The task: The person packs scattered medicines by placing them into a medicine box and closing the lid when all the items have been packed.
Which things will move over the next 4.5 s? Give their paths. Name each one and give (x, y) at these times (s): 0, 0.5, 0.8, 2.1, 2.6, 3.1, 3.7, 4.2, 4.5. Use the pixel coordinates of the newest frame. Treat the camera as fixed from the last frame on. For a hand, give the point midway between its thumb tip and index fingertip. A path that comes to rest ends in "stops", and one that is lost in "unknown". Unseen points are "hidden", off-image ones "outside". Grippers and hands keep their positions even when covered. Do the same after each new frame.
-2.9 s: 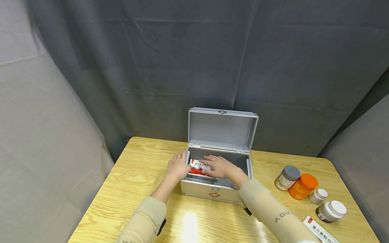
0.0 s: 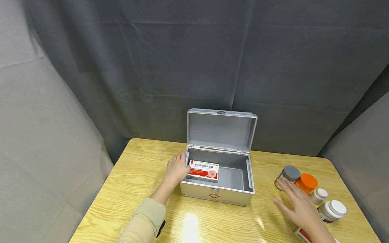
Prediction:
red and white medicine carton: (316, 238) (316, 238) (316, 238) (317, 238) hidden hidden (309, 228) (302, 215) (299, 210)
right hand: (278, 187) (293, 199) (296, 207) (303, 223) unknown

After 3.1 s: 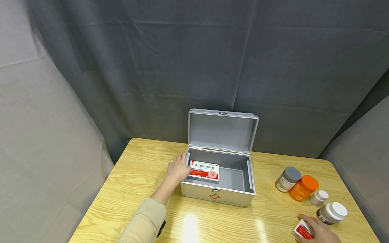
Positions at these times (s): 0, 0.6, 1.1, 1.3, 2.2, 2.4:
red and white medicine carton: hidden (310, 229) (303, 217) (300, 211) (286, 188) (281, 182)

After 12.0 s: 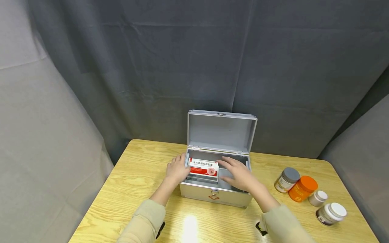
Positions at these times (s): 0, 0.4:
right hand: (224, 168) (237, 165)

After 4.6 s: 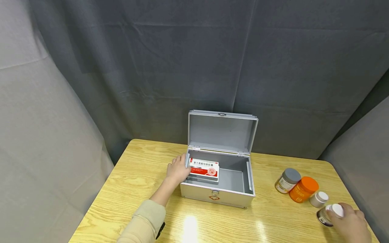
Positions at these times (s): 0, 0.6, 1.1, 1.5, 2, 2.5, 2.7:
white-capped bottle with dark label: (331, 215) (332, 215) (334, 213) (337, 207) (330, 193) (305, 178) (295, 174)
right hand: (335, 206) (336, 205) (339, 204) (343, 197) (335, 183) (308, 171) (300, 167)

